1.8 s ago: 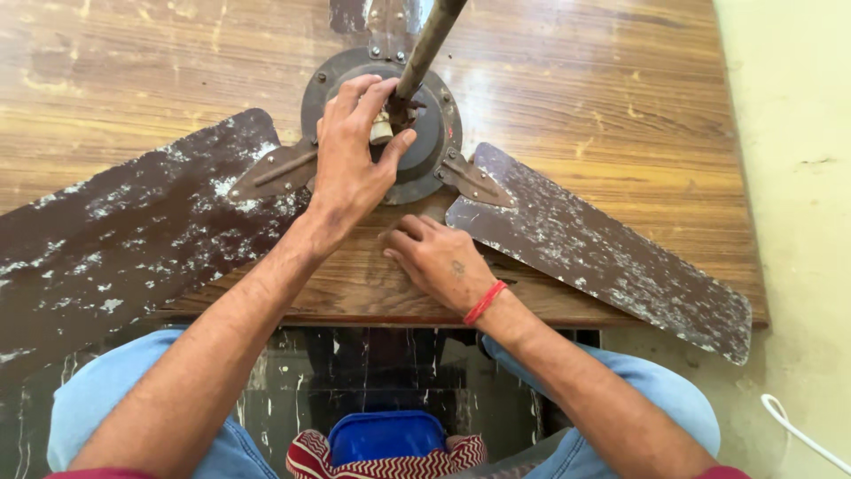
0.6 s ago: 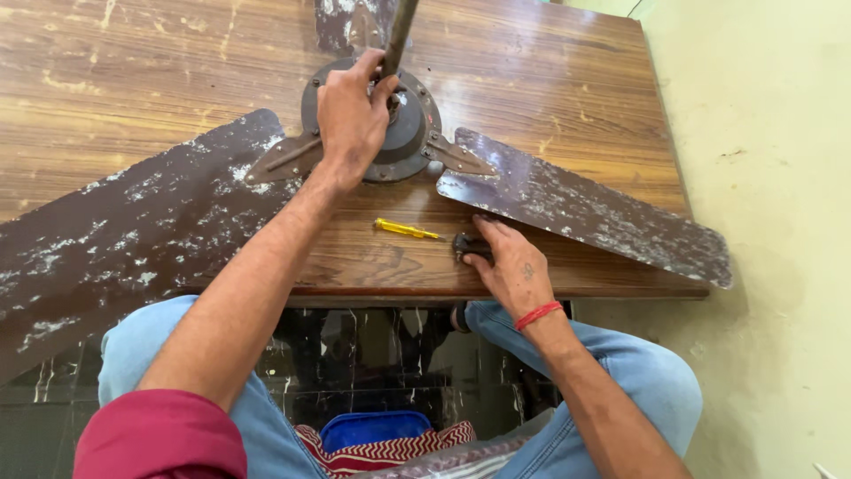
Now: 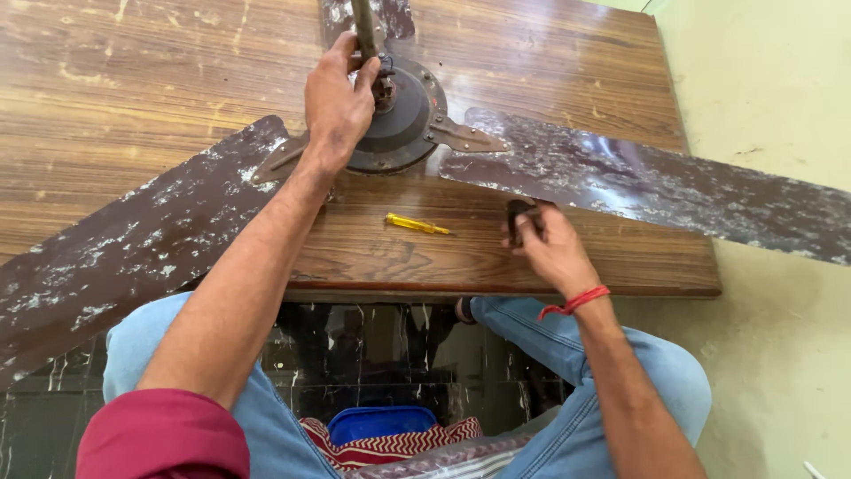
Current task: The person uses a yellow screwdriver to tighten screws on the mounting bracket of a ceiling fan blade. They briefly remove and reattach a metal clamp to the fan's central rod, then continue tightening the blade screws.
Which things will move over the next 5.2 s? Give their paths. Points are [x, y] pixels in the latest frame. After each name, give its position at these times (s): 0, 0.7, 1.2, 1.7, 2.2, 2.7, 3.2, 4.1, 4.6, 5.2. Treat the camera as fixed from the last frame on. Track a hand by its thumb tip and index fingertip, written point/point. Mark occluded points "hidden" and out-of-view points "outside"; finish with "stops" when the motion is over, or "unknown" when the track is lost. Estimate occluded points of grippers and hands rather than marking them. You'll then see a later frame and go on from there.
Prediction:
brown three-blade ceiling fan: [380, 114] [382, 111] [371, 107] [362, 91] [352, 76] [349, 72] [350, 75] [348, 77] [347, 78] [355, 94]
dark metal shackle clamp: [521, 220] [435, 213] [485, 26] outside outside outside outside outside outside hidden
left hand: [374, 60]/[368, 44] [382, 47]/[380, 28] outside outside outside outside outside outside outside outside
right hand: [518, 217]/[514, 209] [430, 222]/[425, 188] [463, 35]/outside outside outside outside outside outside outside [318, 216]/[319, 206]

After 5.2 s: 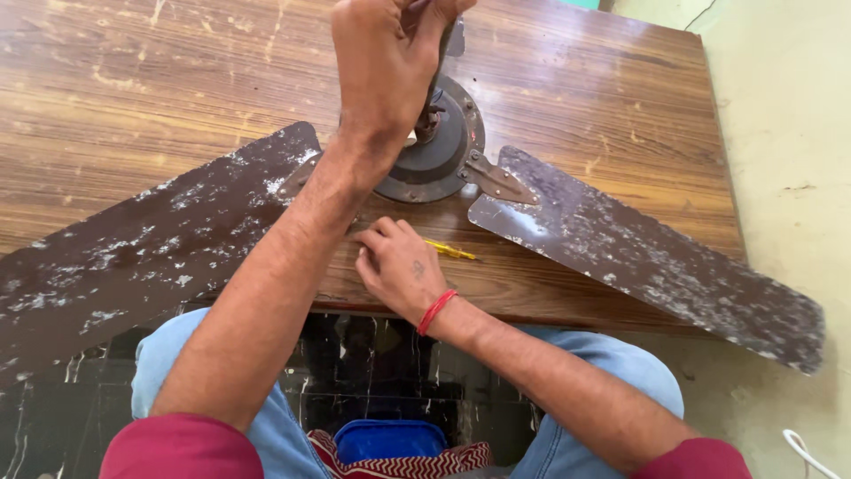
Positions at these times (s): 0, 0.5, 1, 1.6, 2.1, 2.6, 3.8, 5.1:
brown three-blade ceiling fan: [418, 137] [414, 140] [420, 139] [436, 123] [462, 123] [465, 126] [445, 126] [442, 123]
metal bolt: hidden hidden hidden [456, 159] [578, 26] [578, 25] [546, 9] outside
left hand: outside/[457, 12] outside/[433, 20] outside/[473, 7] outside [512, 31]/outside [510, 30]/outside [503, 27]/outside [495, 16]/outside
right hand: [361, 250]/[362, 239] [339, 258]/[337, 216] [358, 263]/[339, 249] [448, 184]/[433, 163] [569, 40]/[577, 10] [571, 34]/[585, 16] [533, 33]/[544, 26] [525, 28]/[534, 6]

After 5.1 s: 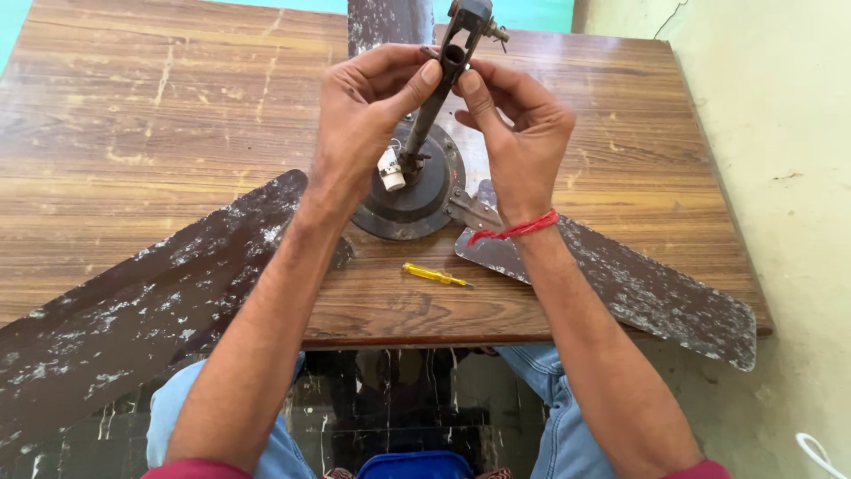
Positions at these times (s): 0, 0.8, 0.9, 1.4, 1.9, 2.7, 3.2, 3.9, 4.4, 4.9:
yellow screwdriver: [436, 275] [436, 275] [436, 275] [436, 275] [436, 275] [436, 275] [419, 280] [481, 170] [487, 183] [483, 175]
dark metal shackle clamp: [467, 23] [461, 27] [460, 27] [457, 34] [460, 36] [457, 71] stops
metal bolt: [448, 59] [439, 65] [438, 64] [436, 67] [439, 63] [433, 98] stops
left hand: [434, 76]/[434, 50] [429, 78]/[432, 55] [430, 77]/[432, 54] [421, 71]/[430, 54] [427, 70]/[431, 51] [455, 180]/[443, 116] [438, 194]/[401, 118] [437, 207]/[397, 151] [420, 172]/[409, 164] [434, 190]/[413, 166]
right hand: [464, 82]/[471, 61] [465, 83]/[462, 77] [465, 83]/[463, 75] [452, 95]/[461, 77] [459, 91]/[465, 78] [439, 238]/[437, 232] [430, 297]/[425, 270] [478, 183]/[486, 138] [485, 189]/[490, 151] [481, 183]/[487, 147]

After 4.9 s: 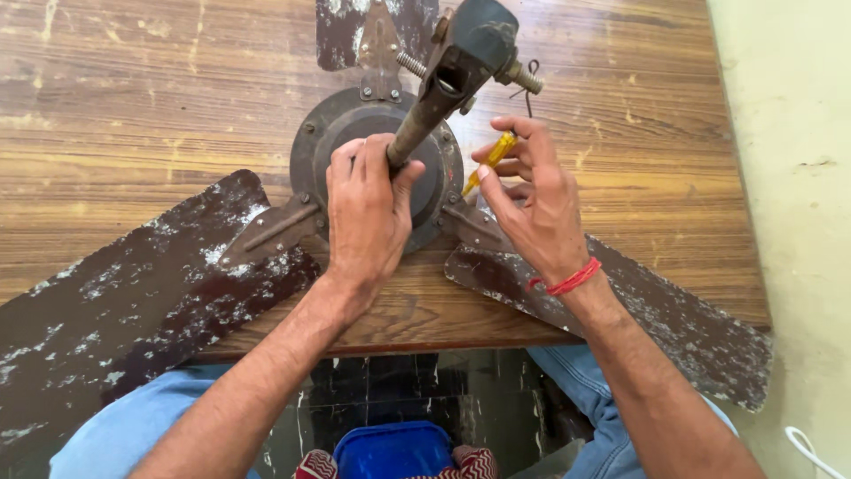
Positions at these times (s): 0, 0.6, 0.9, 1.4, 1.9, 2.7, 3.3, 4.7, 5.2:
yellow screwdriver: [488, 165] [471, 172] [466, 177] [458, 193] [449, 196] [447, 198] [445, 196] [441, 200] [448, 199]
left hand: [422, 173]/[395, 143] [439, 223]/[391, 137] stops
right hand: [483, 170]/[495, 124] [474, 182]/[479, 141] [470, 185]/[476, 149] [477, 195]/[477, 159] [473, 198]/[476, 174] [471, 196]/[469, 159] [478, 196]/[483, 172] [474, 197]/[478, 176] [484, 191]/[487, 172]

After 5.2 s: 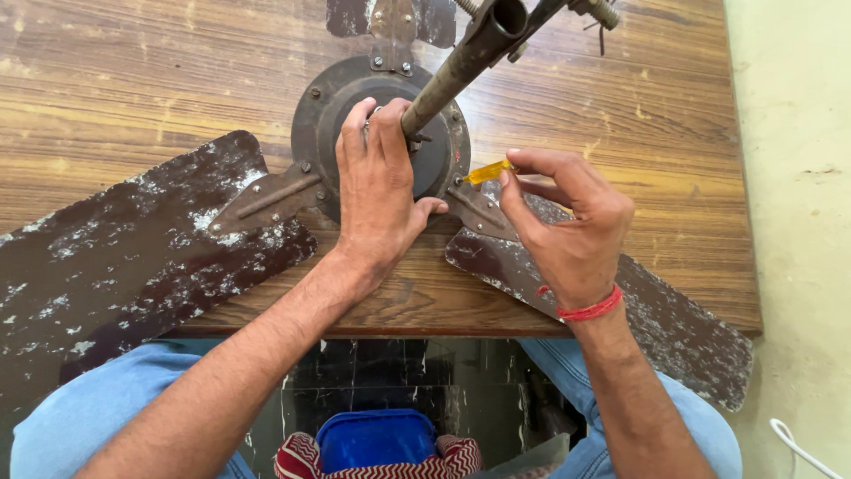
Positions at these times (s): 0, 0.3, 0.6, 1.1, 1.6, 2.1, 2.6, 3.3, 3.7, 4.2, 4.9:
brown three-blade ceiling fan: [380, 141] [381, 141] [380, 141] [380, 141] [379, 142] [382, 142] [382, 142] [381, 142] [380, 141] [381, 141] [403, 146]
left hand: [444, 207]/[406, 106] [443, 209]/[406, 104] [443, 208]/[406, 104] [445, 206]/[405, 105] [446, 206]/[406, 103] [445, 206]/[408, 102] [446, 206]/[407, 103] [446, 207]/[406, 104] [446, 205]/[406, 102] [451, 201]/[404, 100] [487, 328]/[491, 254]

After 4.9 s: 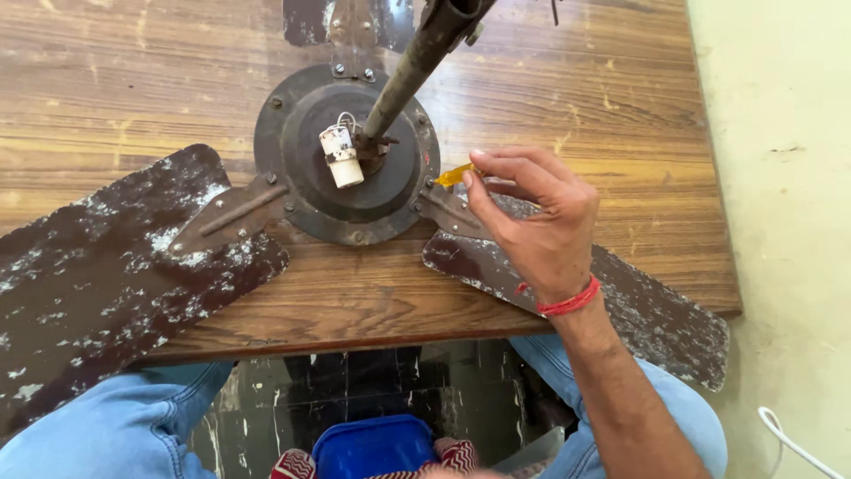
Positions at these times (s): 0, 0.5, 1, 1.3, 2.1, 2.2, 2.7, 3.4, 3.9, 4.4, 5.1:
brown three-blade ceiling fan: [347, 153] [347, 153] [347, 153] [338, 149] [334, 152] [334, 152] [334, 151] [331, 150] [331, 148] [330, 148] hidden
left hand: [420, 336]/[425, 259] [404, 297]/[396, 255] [417, 216]/[338, 154] [428, 217]/[342, 110] [420, 207]/[352, 113] stops
right hand: [472, 175]/[474, 153] [472, 171]/[473, 151] [465, 172]/[471, 150] [458, 173]/[470, 150] [465, 179]/[463, 158] [465, 177]/[461, 154] [452, 177]/[456, 156] [450, 181]/[453, 152] [465, 172]/[464, 144] stops

